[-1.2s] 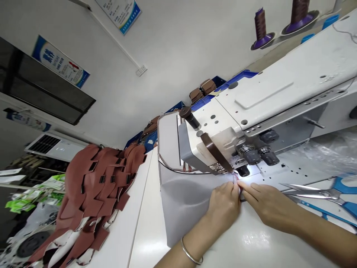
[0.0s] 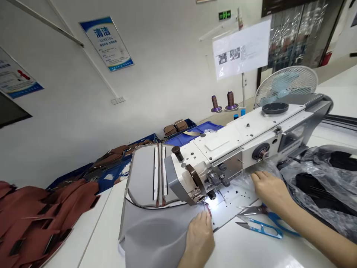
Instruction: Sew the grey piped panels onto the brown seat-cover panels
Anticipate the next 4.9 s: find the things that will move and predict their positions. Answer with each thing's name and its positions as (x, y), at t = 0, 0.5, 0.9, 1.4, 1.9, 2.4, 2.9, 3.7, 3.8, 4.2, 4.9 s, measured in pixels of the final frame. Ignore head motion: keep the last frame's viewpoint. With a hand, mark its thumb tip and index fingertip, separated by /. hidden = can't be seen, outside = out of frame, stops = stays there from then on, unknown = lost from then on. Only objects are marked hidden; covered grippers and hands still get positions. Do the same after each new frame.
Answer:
grey piped fabric panel: (156, 208) (152, 212) (156, 220) (156, 220) (155, 220) (157, 209) (156, 206) (157, 215) (157, 215) (154, 221) (154, 222)
small white label: hidden hidden (252, 232) (240, 252) (214, 205) (212, 203) (212, 203) (212, 207) (213, 206) (213, 208) hidden
left hand: (202, 224)/(210, 214) (203, 227)/(209, 214) (268, 261)/(256, 234) outside (206, 243)/(207, 223) (208, 238)/(209, 213) (196, 227)/(206, 214) (207, 234)/(211, 224) (208, 235)/(211, 228) (212, 241)/(213, 228) (210, 240)/(213, 228)
right hand: (256, 179)/(253, 184) (247, 167)/(248, 166) (257, 229)/(252, 228) (239, 236)/(241, 242) (214, 206)/(218, 207) (219, 213)/(216, 216) (217, 212)/(211, 213) (215, 213)/(213, 215) (214, 213)/(212, 216) (214, 210)/(219, 213) (213, 213)/(217, 219)

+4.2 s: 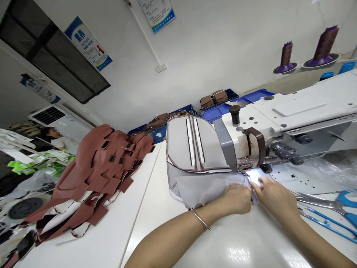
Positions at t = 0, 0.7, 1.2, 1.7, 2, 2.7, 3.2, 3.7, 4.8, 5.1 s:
grey piped fabric panel: (197, 170) (197, 170) (197, 170) (197, 169) (197, 167) (201, 167) (195, 193) (196, 192) (193, 176) (193, 175)
left hand: (248, 203)/(249, 194) (246, 201)/(249, 193) (246, 201)/(249, 193) (245, 199)/(247, 200) (244, 196)/(248, 194) (239, 197)/(237, 195) (263, 213)/(259, 206) (262, 205)/(257, 193) (253, 207)/(252, 207) (251, 194)/(251, 198)
right hand: (254, 181)/(258, 185) (252, 182)/(255, 189) (253, 188)/(247, 185) (253, 190)/(246, 182) (254, 187)/(248, 181) (252, 183)/(246, 182) (254, 183)/(245, 183) (254, 183)/(249, 182) (252, 188)/(250, 190) (256, 182)/(254, 182)

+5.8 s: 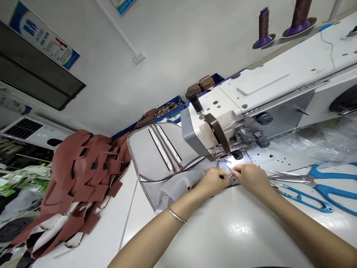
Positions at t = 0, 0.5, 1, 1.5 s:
left hand: (229, 180)/(232, 185) (235, 192)/(234, 186) (234, 192)/(236, 191) (231, 187)/(234, 187)
right hand: (234, 169)/(236, 178) (239, 177)/(238, 185) (233, 175)/(237, 181) (236, 176)/(233, 180)

